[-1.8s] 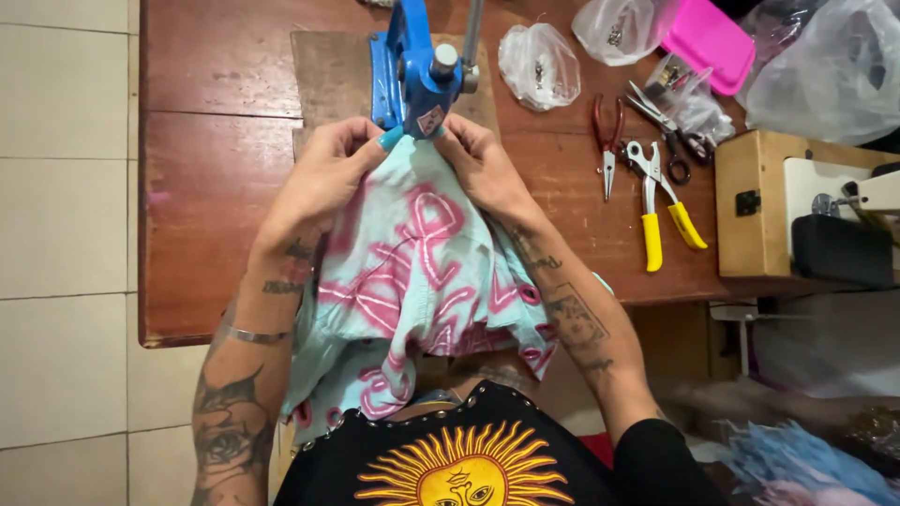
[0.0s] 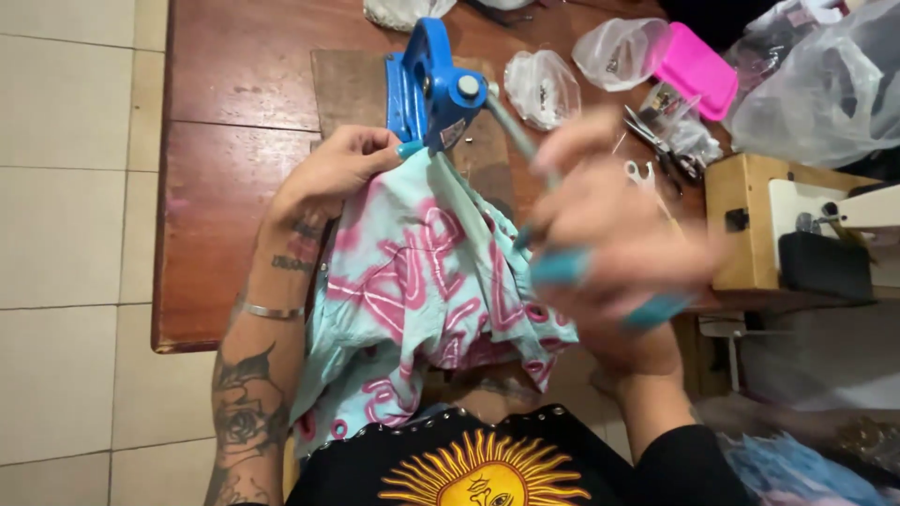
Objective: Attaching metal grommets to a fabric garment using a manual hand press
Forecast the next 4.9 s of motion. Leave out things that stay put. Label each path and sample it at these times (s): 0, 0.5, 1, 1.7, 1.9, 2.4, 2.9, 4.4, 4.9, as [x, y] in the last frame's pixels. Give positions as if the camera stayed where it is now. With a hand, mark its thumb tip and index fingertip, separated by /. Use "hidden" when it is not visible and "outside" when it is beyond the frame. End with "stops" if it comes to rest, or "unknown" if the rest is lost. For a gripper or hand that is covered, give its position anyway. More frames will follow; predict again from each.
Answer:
mint and pink patterned garment: [422, 281] [436, 282] [447, 296] outside [549, 496] [448, 336] [445, 319] [459, 309] [460, 318]
metal lever of the blue hand press: [523, 141] [498, 44] [498, 44] hidden hidden hidden hidden hidden hidden
left hand: [405, 155]/[399, 163] [419, 147]/[410, 157] [421, 187]/[414, 198] outside outside/[378, 505] [388, 278]/[381, 278] [403, 284]/[396, 273] [449, 261]/[436, 269] [456, 278]/[439, 268]
right hand: [580, 190]/[619, 210] [479, 174]/[501, 173] [495, 183]/[499, 201] [636, 449]/[619, 426] [738, 433]/[720, 362] [549, 262]/[546, 276] [517, 275]/[519, 272] [499, 141]/[506, 139] [483, 139]/[495, 137]

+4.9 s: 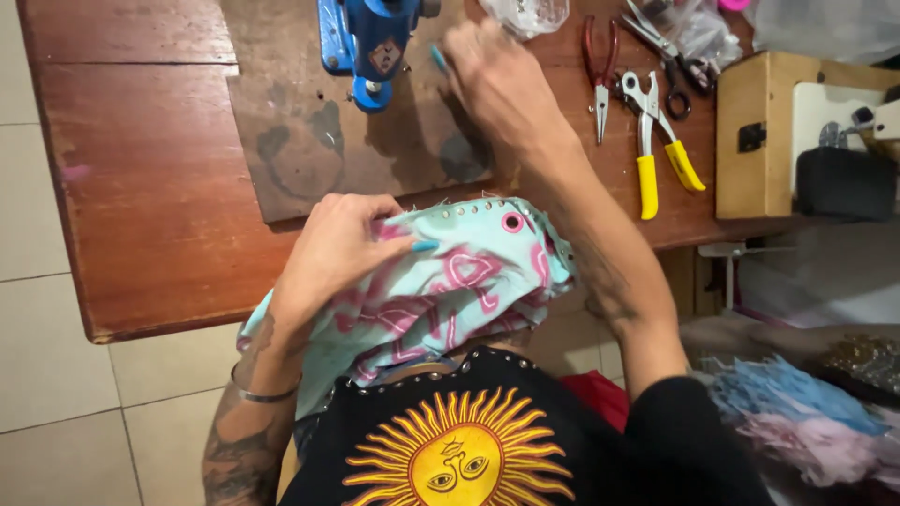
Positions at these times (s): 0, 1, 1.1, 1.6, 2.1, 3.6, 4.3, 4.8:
mint and pink patterned garment: [429, 284] [439, 292] [439, 292] [438, 296] [436, 299] [425, 309] [420, 308] [427, 305]
left hand: [421, 239]/[401, 228] [430, 224]/[421, 217] [431, 223]/[419, 217] [426, 227]/[413, 220] [430, 225]/[422, 218] [432, 253]/[432, 252] [427, 240]/[426, 259] [448, 241]/[414, 246]
right hand: [441, 61]/[456, 56] [444, 191]/[446, 193] [444, 195]/[445, 196] [446, 208]/[440, 208] [443, 215]/[437, 212] [443, 225]/[434, 227] [446, 226]/[438, 230] [449, 211]/[453, 218]

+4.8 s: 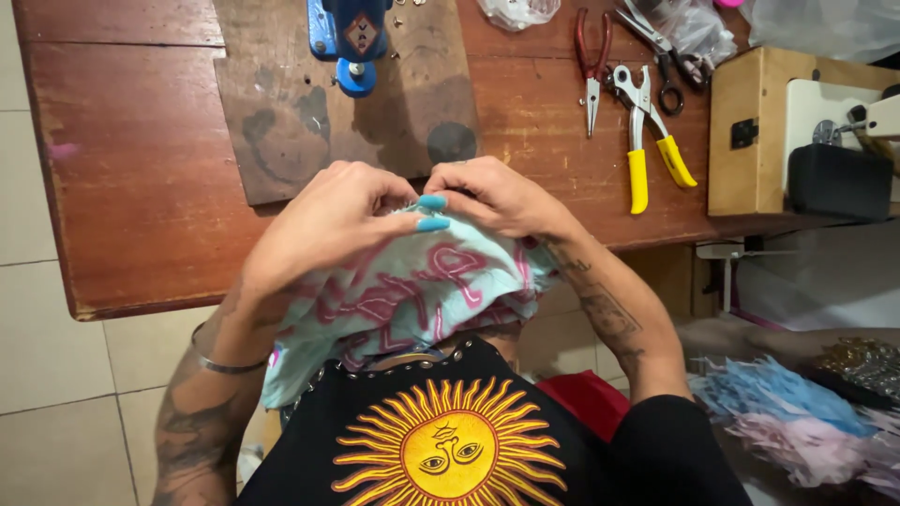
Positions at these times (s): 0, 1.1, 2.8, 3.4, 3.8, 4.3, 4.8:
mint and pink patterned garment: [408, 291] [426, 271] [425, 273] [412, 288] [408, 296] stops
left hand: [429, 228]/[396, 232] [423, 217]/[418, 224] [427, 222]/[424, 223] [433, 229]/[433, 234] [428, 235]/[431, 237] [425, 244]/[428, 245] [433, 248]/[428, 257]
right hand: [431, 198]/[436, 206] outside outside [436, 195]/[442, 211] [438, 208]/[443, 221] [444, 216]/[447, 226] [436, 222]/[442, 231]

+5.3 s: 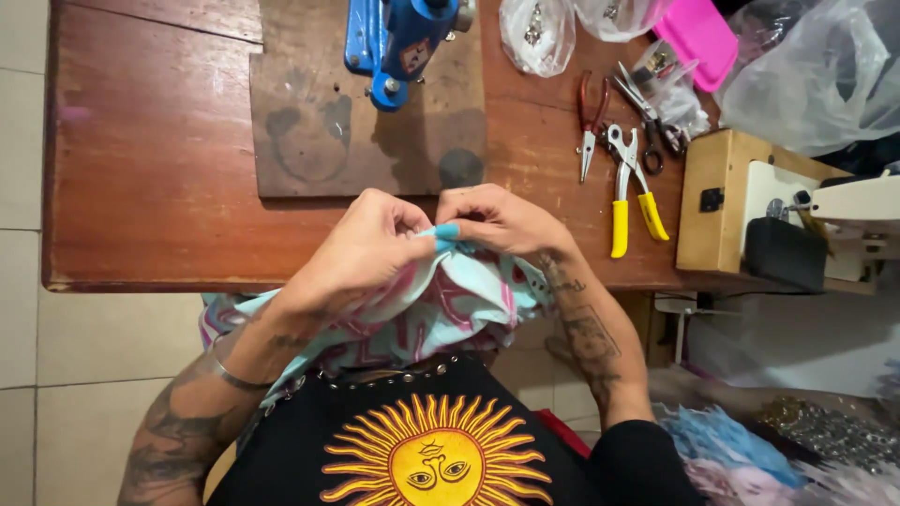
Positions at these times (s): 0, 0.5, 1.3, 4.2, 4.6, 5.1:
mint and pink patterned garment: [422, 309] [425, 304] [401, 266] [375, 237] [378, 237] [370, 231]
metal lever of the blue hand press: hidden hidden outside hidden outside [465, 12]
left hand: [440, 258]/[434, 266] [441, 258]/[438, 266] [361, 130]/[364, 160] [345, 66]/[346, 93] [340, 72]/[347, 96] [347, 63]/[337, 99]
right hand: [442, 229]/[438, 238] [445, 232]/[440, 238] [431, 100]/[422, 121] [582, 254]/[487, 273] outside [534, 119]/[544, 154]

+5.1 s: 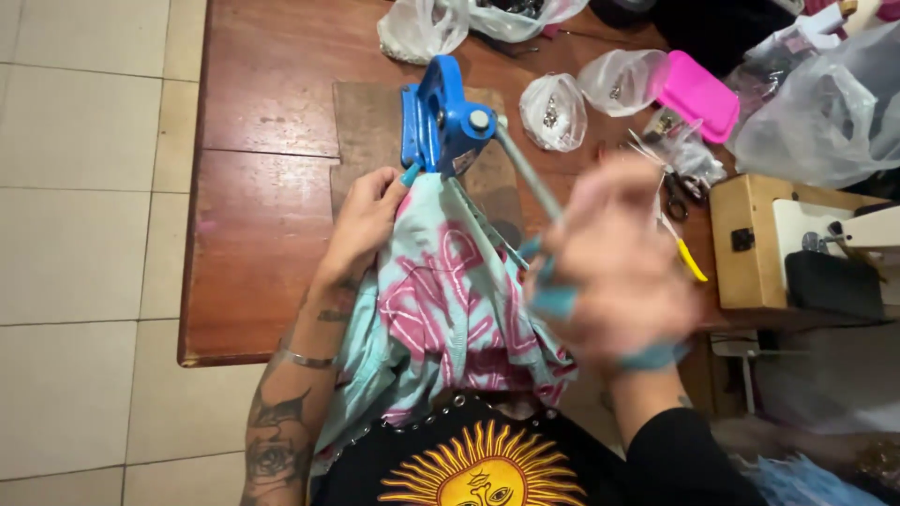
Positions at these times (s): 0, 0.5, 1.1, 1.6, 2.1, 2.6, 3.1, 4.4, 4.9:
mint and pink patterned garment: [436, 302] [436, 299] [456, 309] [473, 327] [501, 353] [507, 345] [517, 344] [513, 359] [506, 343]
metal lever of the blue hand press: [530, 174] [522, 208] [496, 103] stops
left hand: [412, 173]/[405, 200] [413, 172]/[413, 196] [410, 158]/[416, 176] [435, 218]/[432, 234] [460, 270]/[453, 279] [528, 278]/[521, 270] [538, 283]/[527, 284] [541, 311]/[535, 313] [499, 302]/[480, 306]
right hand: [577, 223]/[585, 241] [573, 389]/[530, 367] [486, 192]/[468, 205] [505, 222]/[501, 232] [563, 252]/[568, 276] [538, 254]/[539, 269] [544, 262]/[545, 275] [541, 303]/[534, 305] [547, 266]/[549, 288]

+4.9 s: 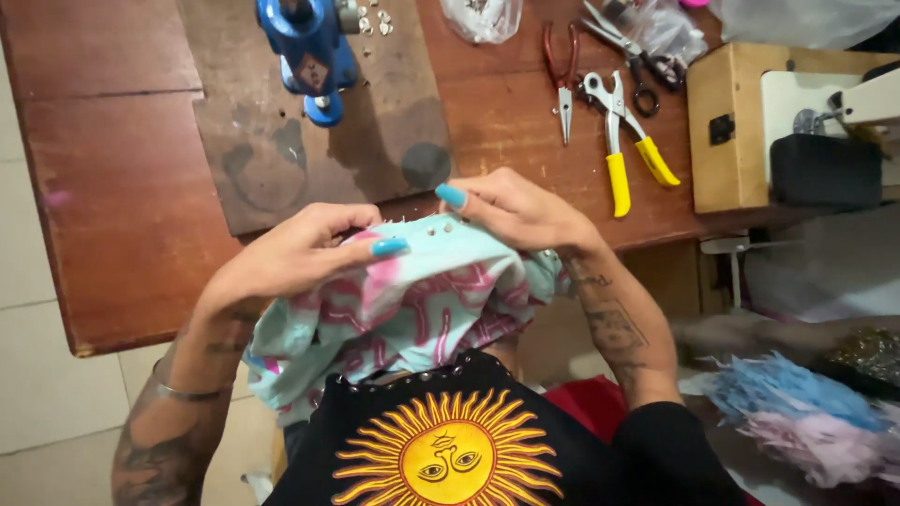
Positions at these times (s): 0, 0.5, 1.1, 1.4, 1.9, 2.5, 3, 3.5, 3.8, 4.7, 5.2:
mint and pink patterned garment: [408, 298] [400, 280] [394, 290] [396, 296] [398, 303] [400, 317] [411, 322] [417, 324] [412, 326] [399, 336] [408, 306]
left hand: [390, 252]/[373, 259] [362, 212]/[357, 225] [372, 233]/[358, 239] [384, 250]/[358, 239] [388, 258]/[355, 243] [395, 273]/[388, 254] [427, 259]/[415, 257] [419, 255]/[402, 247] [408, 258]/[411, 245] [409, 272]/[401, 270] [410, 268]/[407, 270]
right hand: [452, 200]/[462, 225] [443, 162]/[446, 175] unknown

